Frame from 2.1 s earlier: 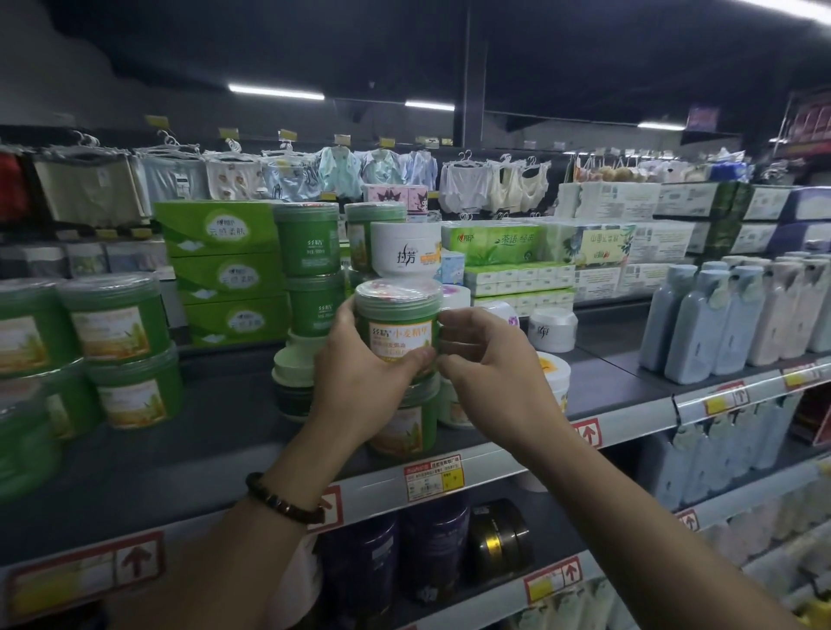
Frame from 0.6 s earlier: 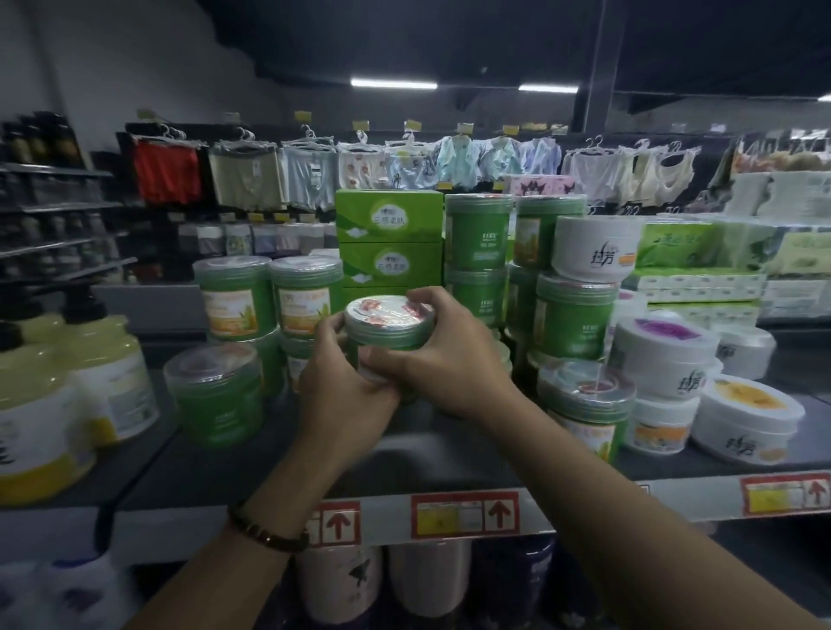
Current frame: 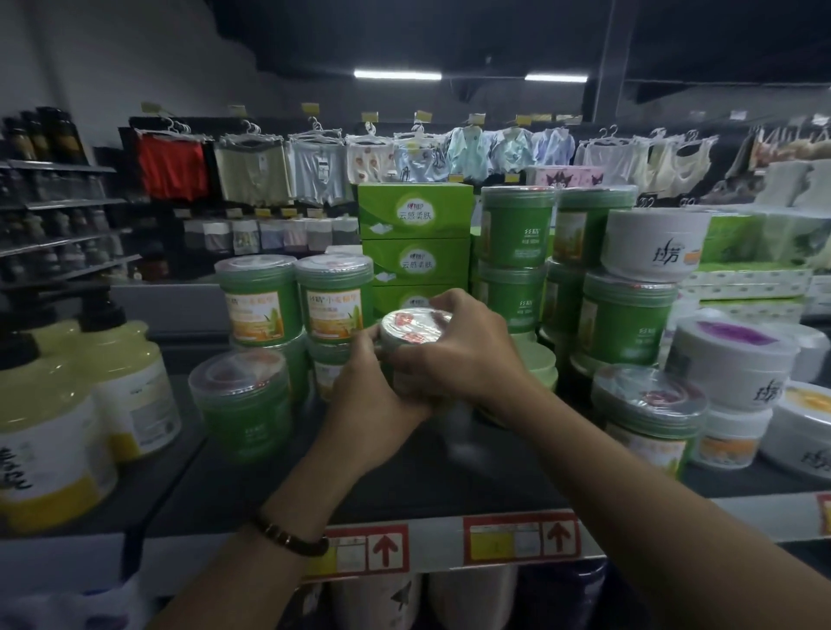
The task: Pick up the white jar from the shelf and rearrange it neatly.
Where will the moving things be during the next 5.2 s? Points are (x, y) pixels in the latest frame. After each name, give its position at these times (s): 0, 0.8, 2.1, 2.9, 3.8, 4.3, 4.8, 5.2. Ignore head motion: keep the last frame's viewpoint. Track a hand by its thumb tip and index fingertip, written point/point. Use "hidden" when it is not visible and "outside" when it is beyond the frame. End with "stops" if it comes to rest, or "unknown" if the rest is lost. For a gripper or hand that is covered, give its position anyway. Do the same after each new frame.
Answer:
small green jar with orange label: (414, 346) (398, 362) (401, 354) (411, 358) stops
small green jar with orange label: (647, 422) (647, 422) (647, 422) (647, 422) (645, 423) (628, 375) (556, 340) (496, 307)
left hand: (455, 407)/(399, 329) (423, 406)/(398, 371) (422, 395)/(390, 353) (657, 463)/(598, 385) (686, 479)/(640, 375) (687, 414)/(592, 305) (585, 371)/(515, 289) (532, 337)/(455, 258)
right hand: (388, 350)/(431, 305) (379, 357)/(413, 324) (386, 332)/(418, 299) (594, 372)/(621, 333) (634, 408)/(677, 363) (612, 374)/(668, 317) (524, 349)/(588, 275) (461, 305)/(525, 240)

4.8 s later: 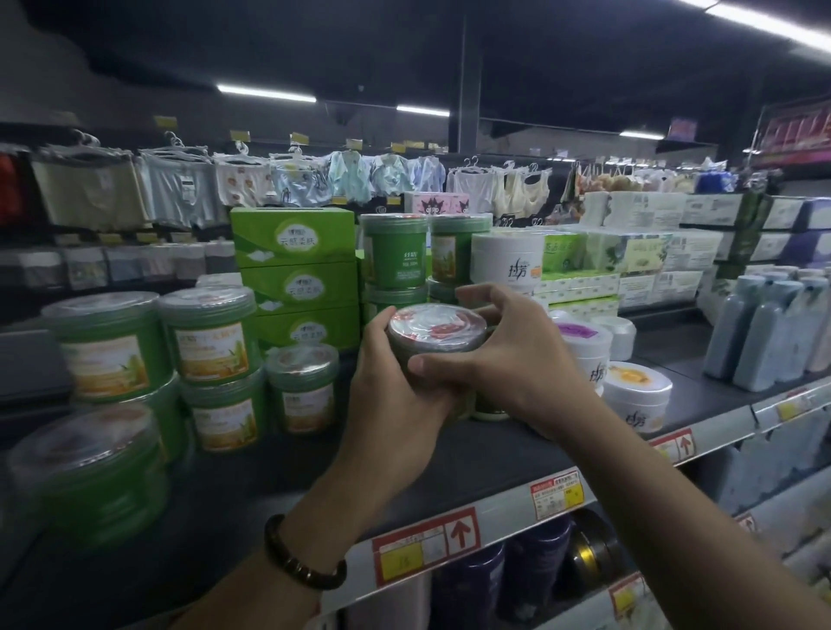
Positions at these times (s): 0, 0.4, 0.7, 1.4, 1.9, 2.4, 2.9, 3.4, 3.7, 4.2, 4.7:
small green jar with orange label: (438, 353) (379, 329) (343, 320) (302, 327) (294, 325) (291, 322) stops
left hand: (464, 378)/(398, 310) (415, 354)/(338, 285) (385, 352)/(294, 275) (336, 400)/(273, 331) (334, 401)/(277, 333) (341, 405)/(284, 339) (345, 402)/(281, 339) (360, 377)/(319, 330) (384, 302)/(347, 255) (420, 251)/(342, 219) (431, 250)/(371, 242)
right hand: (409, 366)/(458, 293) (347, 332)/(402, 265) (317, 315)/(368, 266) (274, 310)/(326, 280) (264, 314)/(312, 279) (263, 314)/(307, 280) (271, 309)/(321, 268) (317, 277)/(338, 262) (399, 246)/(401, 225) (440, 225)/(422, 235) (443, 222)/(423, 234)

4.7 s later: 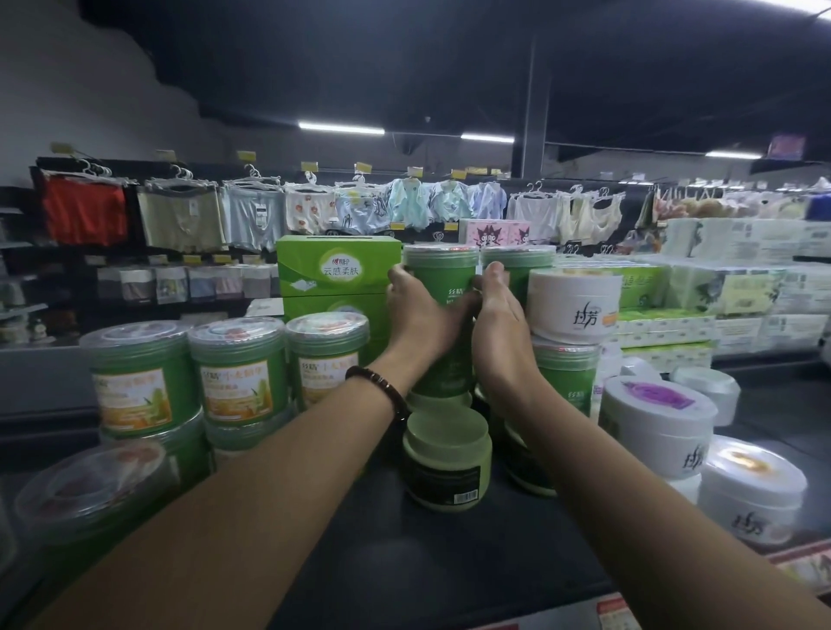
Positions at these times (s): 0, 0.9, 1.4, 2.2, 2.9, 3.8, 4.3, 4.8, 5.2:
large green jar with clear lid: (440, 281) (407, 252) (281, 250) (80, 341) (77, 406) (71, 427) stops
left hand: (482, 287)/(416, 275) (450, 268)/(389, 242) (338, 261)/(271, 223) (129, 354)/(77, 308) (118, 433)/(70, 381) (123, 446)/(50, 392) (163, 407)/(40, 329) (383, 371)/(369, 337) (456, 342)/(430, 304)
right hand: (495, 258)/(473, 269) (446, 268)/(447, 241) (334, 304)/(346, 241) (142, 417)/(183, 334) (90, 478)/(146, 404) (100, 489)/(150, 412) (228, 425)/(255, 382) (393, 393)/(400, 361) (461, 402)/(468, 345)

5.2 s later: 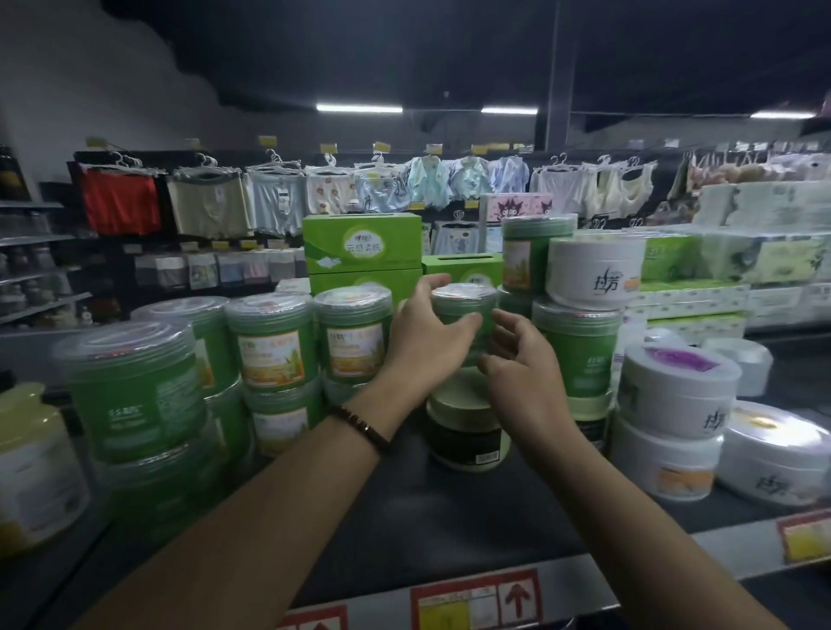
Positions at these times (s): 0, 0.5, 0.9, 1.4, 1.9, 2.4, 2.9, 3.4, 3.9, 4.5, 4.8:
large green jar with clear lid: (465, 316) (472, 316) (470, 317) (473, 305) (449, 323) (376, 370) (319, 412) (294, 450) (275, 455) (274, 453) (268, 453)
left hand: (478, 310)/(452, 275) (495, 313)/(458, 282) (491, 315)/(457, 286) (498, 299)/(462, 262) (479, 322)/(441, 272) (390, 393)/(359, 323) (337, 446)/(277, 379) (295, 508)/(252, 414) (292, 501)/(230, 424) (280, 503)/(214, 429) (282, 504)/(230, 446)
right hand: (483, 367)/(490, 314) (488, 365)/(484, 316) (484, 365)/(483, 315) (470, 365)/(500, 308) (439, 364)/(489, 300) (355, 426)/(406, 324) (307, 464)/(340, 366) (279, 490)/(312, 400) (258, 497)/(298, 408) (258, 495)/(290, 404) (259, 482)/(308, 378)

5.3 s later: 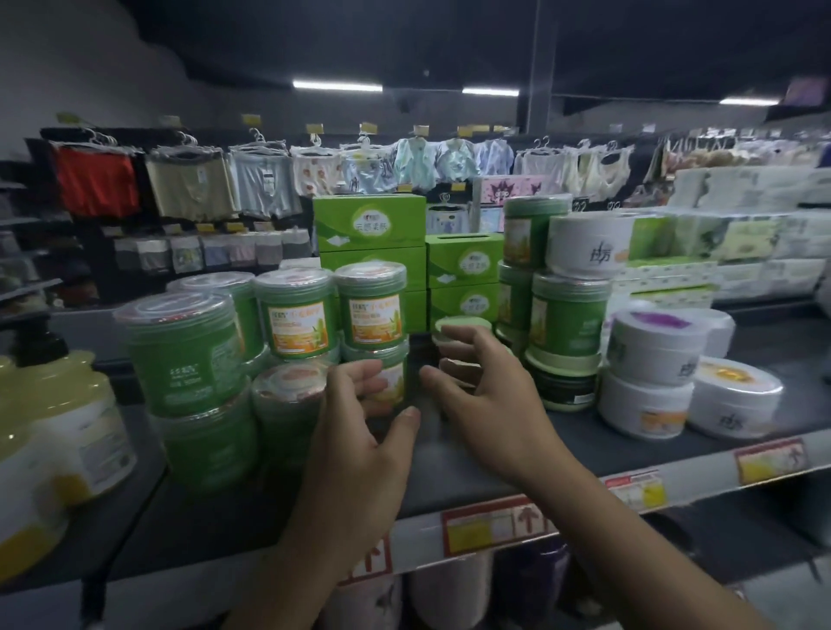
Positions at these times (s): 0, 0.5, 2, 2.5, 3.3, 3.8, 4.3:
white jar with orange lid sticker: (588, 243) (588, 243) (620, 232) (747, 229) (772, 314) (750, 338) (739, 344)
left hand: (409, 410)/(388, 371) (556, 327)/(510, 307) (618, 230)/(596, 214) (740, 240)/(712, 219) (816, 310)/(779, 270) (793, 341)/(761, 306) (784, 351)/(744, 322)
right hand: (422, 367)/(439, 330) (548, 325)/(550, 293) (644, 261)/(662, 220) (764, 254)/(791, 208) (802, 340)/(812, 279) (782, 363)/(794, 305) (764, 368)/(795, 307)

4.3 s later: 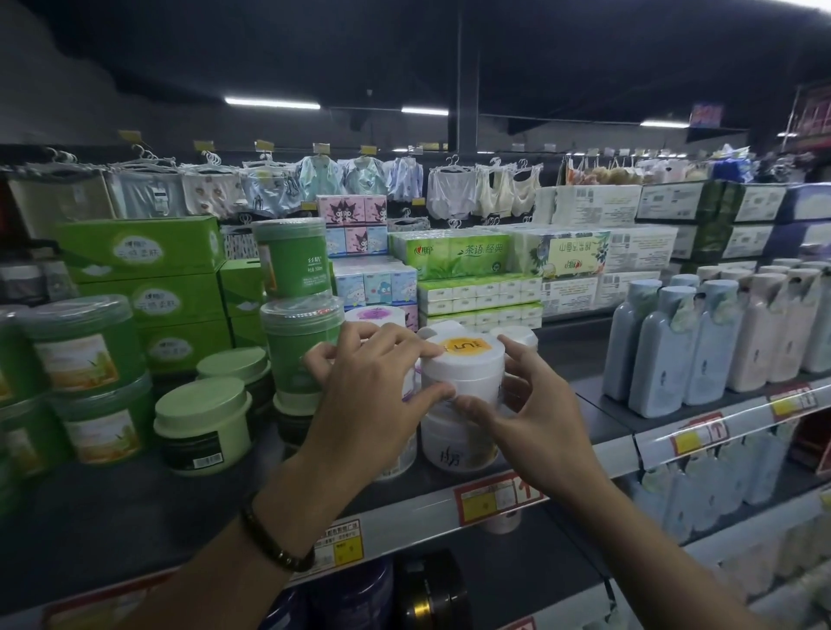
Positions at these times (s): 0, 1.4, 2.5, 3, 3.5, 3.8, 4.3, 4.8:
large green jar with clear lid: (301, 342) (301, 342) (256, 339) (188, 346) (61, 369) outside outside outside
left hand: (455, 384)/(438, 352) (327, 330)/(268, 298) (288, 330)/(228, 290) (213, 334)/(156, 283) (62, 363)/(15, 298) outside outside outside
right hand: (453, 401)/(491, 333) (357, 306)/(356, 288) (279, 316)/(293, 285) (174, 327)/(240, 284) (82, 434)/(125, 316) outside/(42, 301) outside outside

